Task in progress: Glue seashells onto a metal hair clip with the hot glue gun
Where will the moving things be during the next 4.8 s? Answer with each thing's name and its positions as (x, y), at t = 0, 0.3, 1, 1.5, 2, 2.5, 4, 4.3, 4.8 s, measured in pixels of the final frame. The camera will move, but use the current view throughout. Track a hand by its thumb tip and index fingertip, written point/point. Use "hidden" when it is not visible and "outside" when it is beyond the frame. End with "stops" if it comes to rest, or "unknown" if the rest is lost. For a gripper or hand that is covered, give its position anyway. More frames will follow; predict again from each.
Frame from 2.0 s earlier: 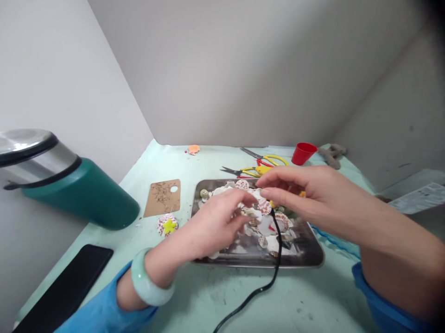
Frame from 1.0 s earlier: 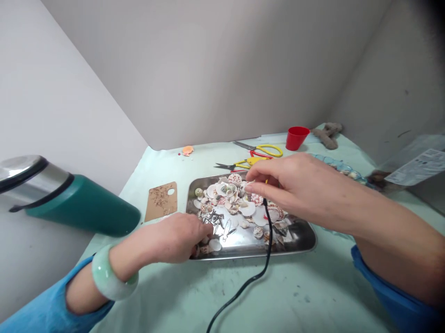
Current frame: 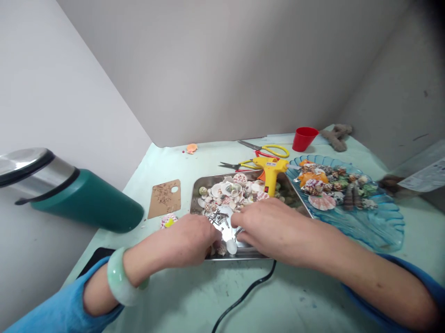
left hand: (207, 245)/(212, 253) (206, 245)/(211, 256) (214, 247)/(218, 259) (229, 254)/(227, 254) (223, 227)/(226, 233) (208, 232)/(209, 238) (203, 218)/(207, 219) (212, 193)/(218, 193) (208, 198)/(209, 198)
right hand: (242, 235)/(245, 239) (247, 249)/(240, 258) (239, 248)/(234, 250) (242, 248)/(240, 251) (270, 205)/(271, 209) (260, 219)/(264, 218) (260, 212)/(269, 211) stops

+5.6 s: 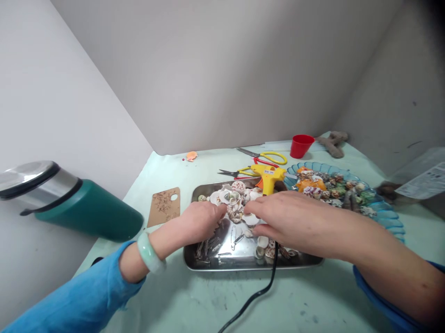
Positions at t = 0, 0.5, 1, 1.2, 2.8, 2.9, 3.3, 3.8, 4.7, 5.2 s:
left hand: (216, 220)/(219, 217) (220, 208)/(217, 213) (220, 227)/(222, 229) (213, 228)/(219, 232) (207, 227)/(211, 227) (209, 228)/(211, 230) (206, 211)/(208, 213) (199, 209)/(201, 212) (212, 211)/(210, 213) unknown
right hand: (255, 228)/(261, 225) (254, 235)/(246, 237) (254, 229)/(249, 233) (239, 234)/(238, 238) unknown

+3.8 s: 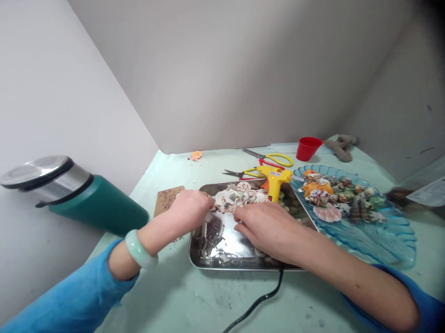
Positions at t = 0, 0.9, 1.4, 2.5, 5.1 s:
left hand: (204, 208)/(206, 211) (217, 210)/(215, 213) unknown
right hand: (239, 225)/(245, 228) (242, 224)/(245, 226) (242, 240)/(245, 245) (242, 244)/(245, 251) (260, 193)/(271, 205)

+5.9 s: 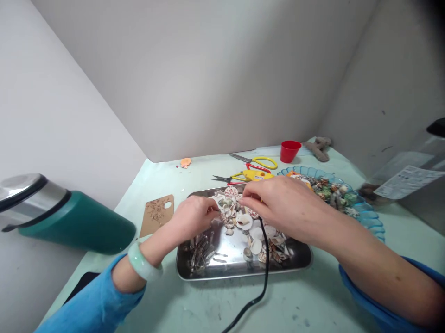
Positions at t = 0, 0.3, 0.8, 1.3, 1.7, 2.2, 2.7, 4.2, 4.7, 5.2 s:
yellow hot glue gun: (257, 176) (257, 176) (257, 176) (257, 176) (257, 176) (257, 176) (257, 176) (275, 168) (275, 189) (275, 213)
flat white scallop shell: hidden hidden (212, 218) (212, 223) (214, 221) hidden hidden hidden hidden (245, 224)
left hand: (217, 213)/(217, 215) (225, 216)/(226, 209) (203, 215)/(213, 204) (202, 212)/(205, 216) (208, 215)/(211, 219) (218, 218)/(224, 218) (227, 238)/(233, 231) (236, 253)/(243, 249) (253, 268)/(252, 270) (236, 234)/(239, 235)
right hand: (247, 197)/(259, 210) (247, 197)/(260, 210) (244, 200)/(262, 211) (257, 212)/(268, 220) (252, 208)/(260, 216) (253, 223)/(254, 224) (383, 311)/(381, 312) (263, 188)/(271, 184) unknown

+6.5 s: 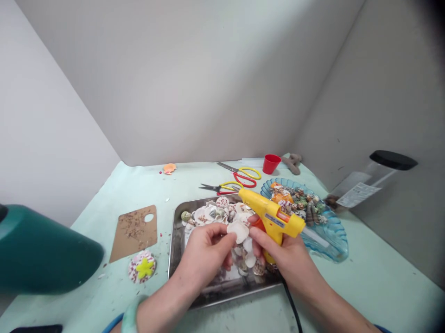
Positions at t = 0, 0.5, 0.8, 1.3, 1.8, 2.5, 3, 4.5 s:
yellow hot glue gun: (273, 217) (272, 224) (266, 221) (293, 233) (270, 239) (267, 238) (270, 237) (271, 237)
flat white scallop shell: (238, 232) (225, 221) (225, 223) (228, 225) (225, 223) (225, 223) (222, 219) (225, 223)
left hand: (238, 232)/(235, 245) (223, 225)/(223, 235) (219, 227)/(223, 237) (227, 228)/(225, 238) (226, 225)/(224, 235) (225, 227)/(225, 238) (222, 221)/(218, 234) (224, 224)/(223, 239)
right hand: (251, 229)/(249, 224) (257, 239)/(252, 233) (253, 233)/(251, 229) (266, 240)/(261, 230) (256, 249)/(252, 244) (255, 250)/(255, 251) (256, 249)/(251, 244) (256, 249)/(251, 243)

